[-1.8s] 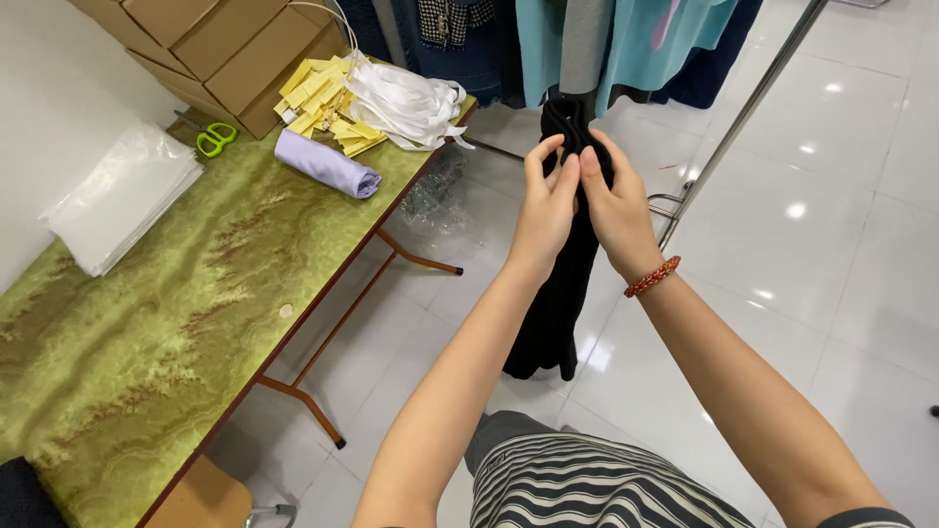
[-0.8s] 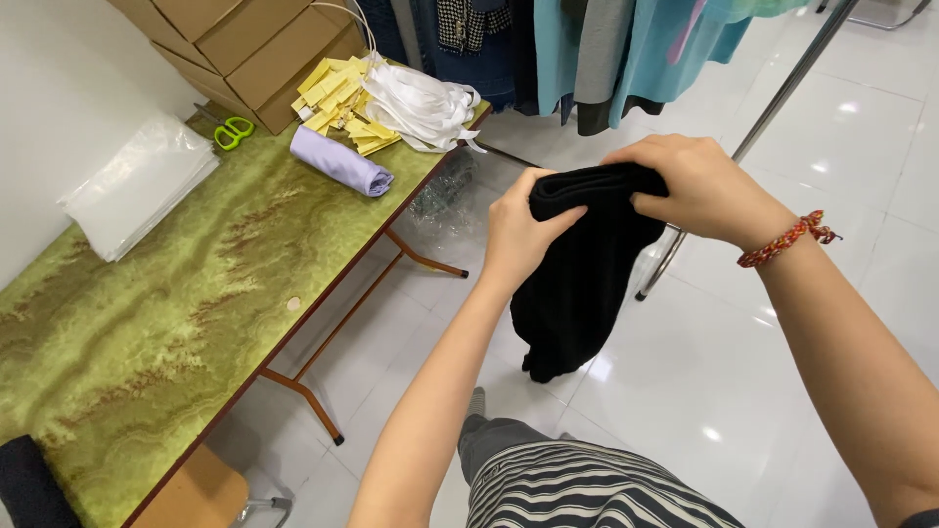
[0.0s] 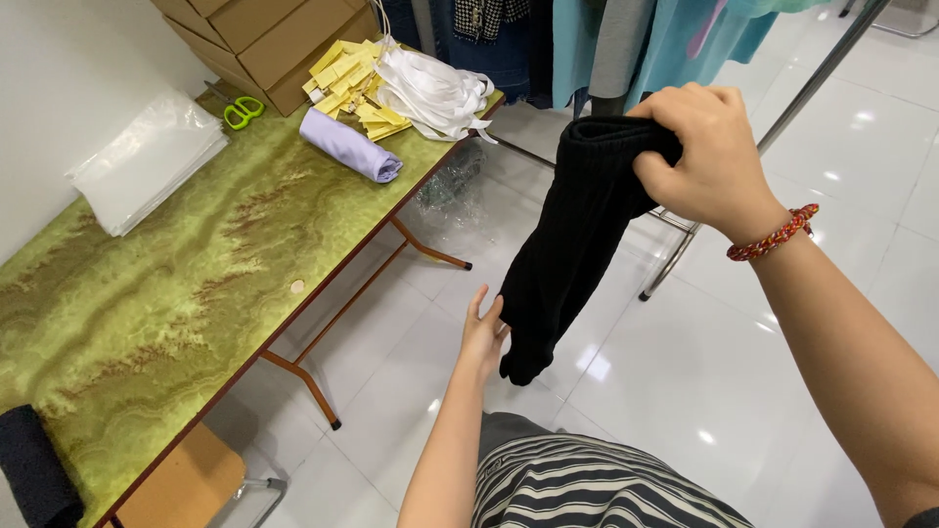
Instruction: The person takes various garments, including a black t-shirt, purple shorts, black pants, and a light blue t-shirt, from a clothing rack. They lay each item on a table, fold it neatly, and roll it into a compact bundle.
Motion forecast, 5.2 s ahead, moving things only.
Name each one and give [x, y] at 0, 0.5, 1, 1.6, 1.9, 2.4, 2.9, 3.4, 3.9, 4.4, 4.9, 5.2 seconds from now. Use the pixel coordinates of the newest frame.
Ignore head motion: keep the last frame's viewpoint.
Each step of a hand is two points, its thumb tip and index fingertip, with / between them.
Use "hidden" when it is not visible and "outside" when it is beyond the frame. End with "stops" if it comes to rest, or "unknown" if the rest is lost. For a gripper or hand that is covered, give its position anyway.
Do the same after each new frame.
black pants: [572, 235] [566, 218] [399, 235] [243, 241] [216, 221] [242, 231] [250, 234] [237, 231] [246, 239] [244, 247] [259, 259] [259, 257]
left hand: [500, 298]/[487, 285] [466, 299]/[469, 294] [369, 348]/[357, 371] [227, 348]/[236, 354] [209, 331]/[216, 337] [205, 310]/[216, 318] [199, 278]/[189, 294] [222, 250]/[214, 262] [209, 254]/[212, 264] [219, 255]/[213, 261] [225, 261]/[222, 265] [179, 234]/[211, 257]
right hand: [657, 157]/[631, 138] [647, 120]/[624, 103] [399, 97]/[362, 81] [137, 97]/[111, 91] [117, 90]/[105, 84] [145, 127]/[141, 123] [192, 161]/[192, 157] [194, 169]/[186, 167] [204, 187]/[203, 177] [206, 203]/[206, 199] [229, 221]/[220, 205] [245, 235]/[236, 233]

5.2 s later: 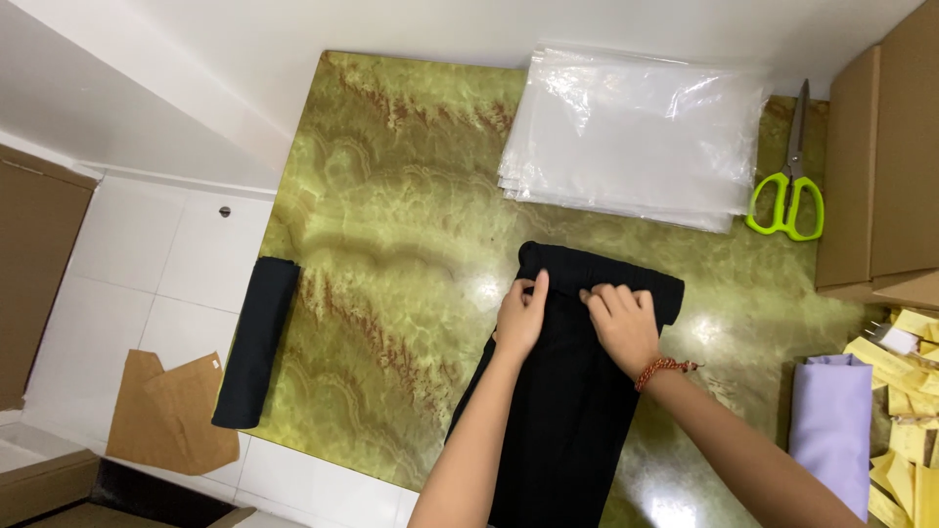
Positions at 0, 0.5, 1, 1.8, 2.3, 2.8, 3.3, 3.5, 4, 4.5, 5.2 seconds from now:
black pants: [572, 374] [572, 372] [555, 390] [545, 420] [541, 445] [538, 433] [526, 474] [530, 472] [534, 446] [547, 425] [537, 447]
left hand: [547, 274]/[539, 288] [530, 278]/[523, 277] [513, 265]/[511, 283] [498, 330]/[512, 309] [482, 383]/[493, 370] [513, 378]/[535, 322] [499, 430]/[514, 413] [500, 459]/[510, 429] [500, 419]/[504, 356] [521, 326]/[518, 308] [513, 423]/[516, 382]
right hand: [589, 307]/[585, 299] [614, 291]/[621, 265] [613, 352]/[610, 327] [615, 370]/[620, 330] [602, 404]/[606, 389] [576, 402]/[585, 352] [552, 476]/[549, 449] [563, 458]/[574, 416] [565, 422]/[577, 371] [585, 369]/[582, 333] [571, 427]/[560, 399]

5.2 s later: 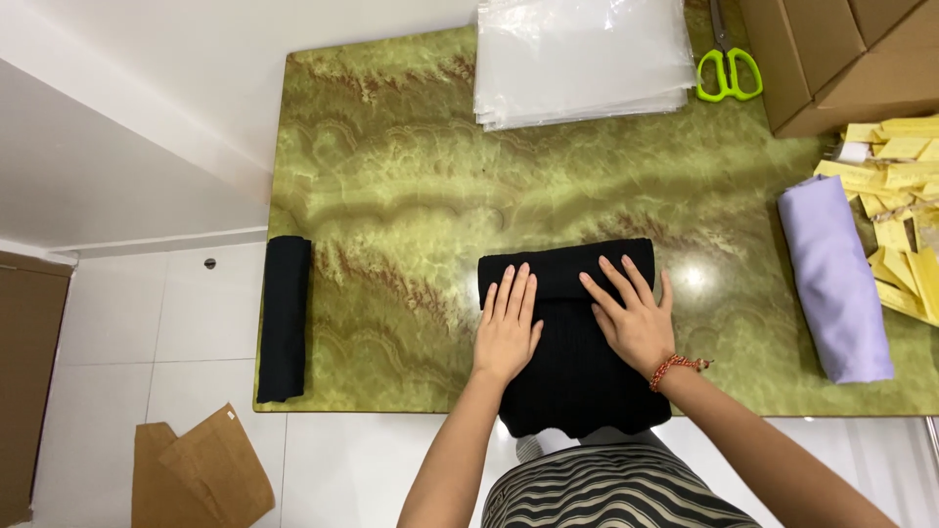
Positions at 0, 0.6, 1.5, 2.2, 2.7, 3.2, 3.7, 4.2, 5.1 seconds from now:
black pants: [569, 330] [579, 344] [575, 369] [575, 313] [574, 316] [572, 332] [579, 349] [571, 325] [626, 319]
left hand: [542, 320]/[535, 276] [537, 320]/[537, 304] [538, 357]/[550, 327] [552, 248]/[536, 223] [549, 285]/[533, 240] [540, 308]/[544, 288] [548, 375]/[558, 339] [541, 342]/[550, 290] [573, 359]/[607, 324]
right hand: [594, 304]/[578, 277] [579, 296]/[578, 249] [593, 372]/[598, 314] [591, 278]/[574, 228] [575, 280]/[582, 237] [569, 331]/[583, 301] [587, 354]/[591, 282] [583, 338]/[581, 299] [648, 373]/[666, 317]

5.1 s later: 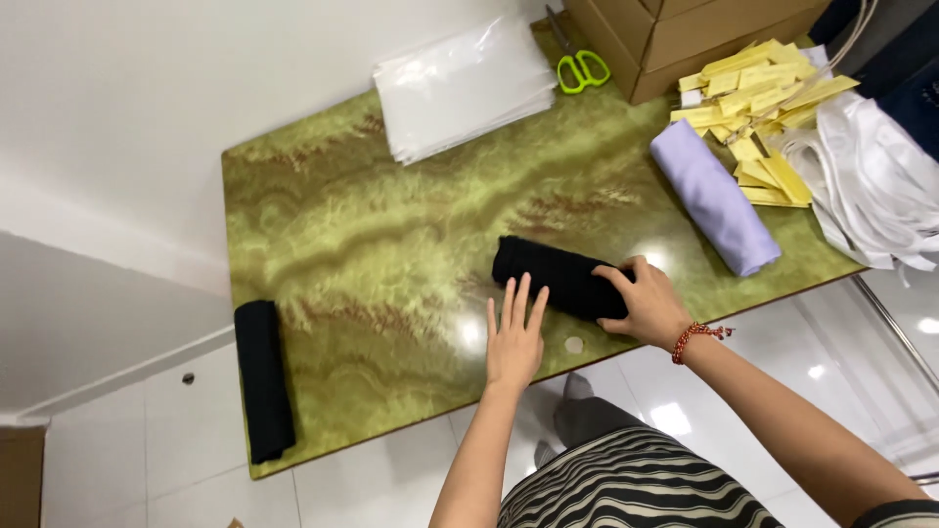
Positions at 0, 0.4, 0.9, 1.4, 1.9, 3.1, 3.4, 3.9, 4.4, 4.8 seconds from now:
black pants: [565, 280] [639, 213] [666, 201] [668, 205] [678, 196] stops
left hand: [533, 330]/[547, 287] [553, 304]/[534, 273] [551, 311]/[535, 271] [551, 320]/[536, 272] [656, 290]/[664, 270] unknown
right hand: [599, 321]/[596, 267] [640, 266]/[675, 222] [659, 252]/[696, 209] [650, 273]/[681, 233] [754, 339]/[825, 323] unknown

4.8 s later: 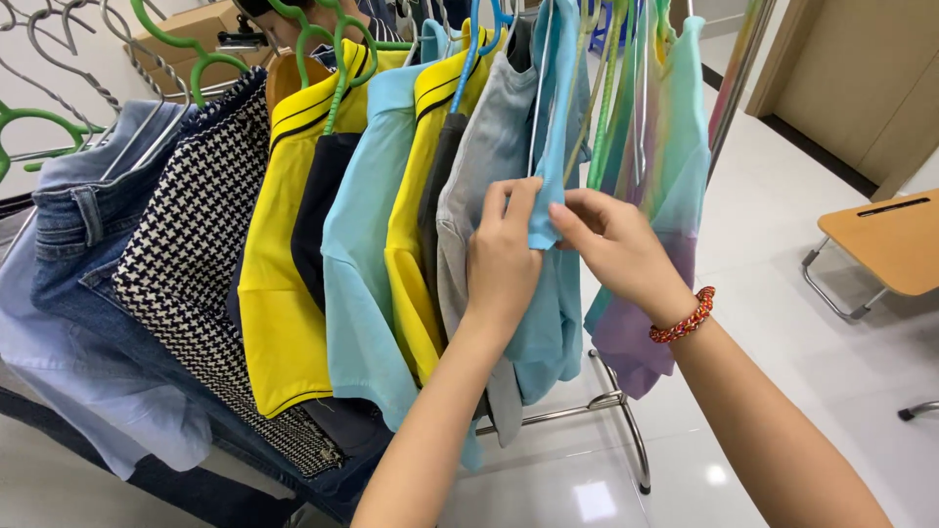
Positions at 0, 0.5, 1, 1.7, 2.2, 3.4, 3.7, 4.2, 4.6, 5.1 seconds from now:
light blue polo shirt: [552, 235] [565, 240] [606, 265] [627, 347] [644, 360] outside outside outside outside outside
left hand: [523, 221]/[541, 183] [564, 251]/[572, 201] [568, 217]/[577, 155] [604, 215]/[623, 162] [573, 239]/[566, 235] [754, 467]/[753, 479] [741, 505]/outside outside outside outside
right hand: [552, 212]/[547, 207] [575, 259]/[559, 228] [609, 221]/[616, 182] [609, 252]/[602, 230] [648, 316]/[615, 268] [816, 461]/[818, 452] [829, 475]/[842, 489] [789, 519]/[756, 488] [742, 469]/[727, 468] [761, 468]/[746, 479]

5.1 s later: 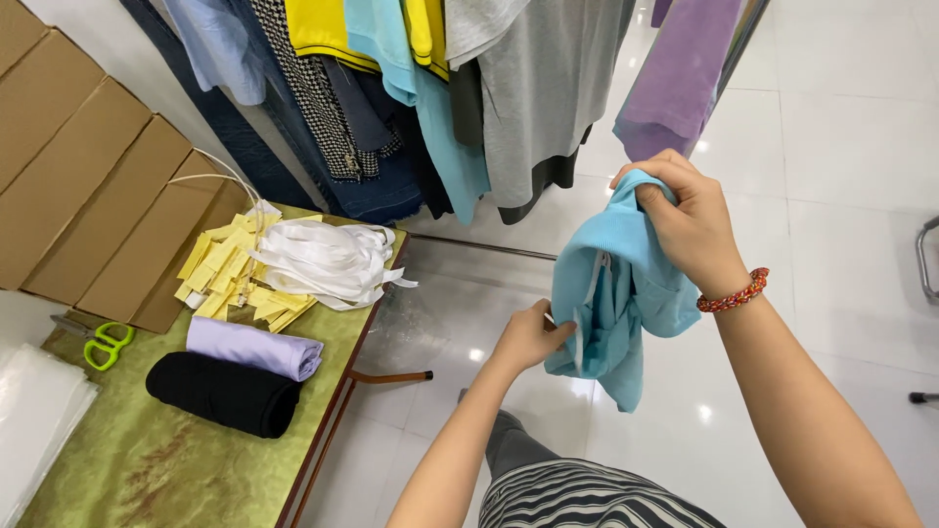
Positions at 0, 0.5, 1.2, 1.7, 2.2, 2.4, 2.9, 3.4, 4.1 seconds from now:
light blue polo shirt: [616, 293] [619, 278] [608, 297] [592, 318] [564, 321] [566, 310] [574, 309] [577, 331] [589, 307]
left hand: [573, 328]/[559, 325] [513, 267]/[525, 251] [506, 298]/[523, 283] [508, 316]/[522, 281] [550, 302]/[556, 266] [560, 285]/[556, 268] [549, 303]/[556, 269] [566, 298]/[588, 271] [542, 268]/[557, 268]
right hand: [633, 176]/[614, 178] [698, 179]/[674, 170] [680, 207]/[678, 210] [655, 240]/[639, 250] [580, 294]/[576, 273] [567, 311]/[567, 286] [585, 306]/[568, 292] [592, 302]/[591, 277] [604, 281]/[598, 264]

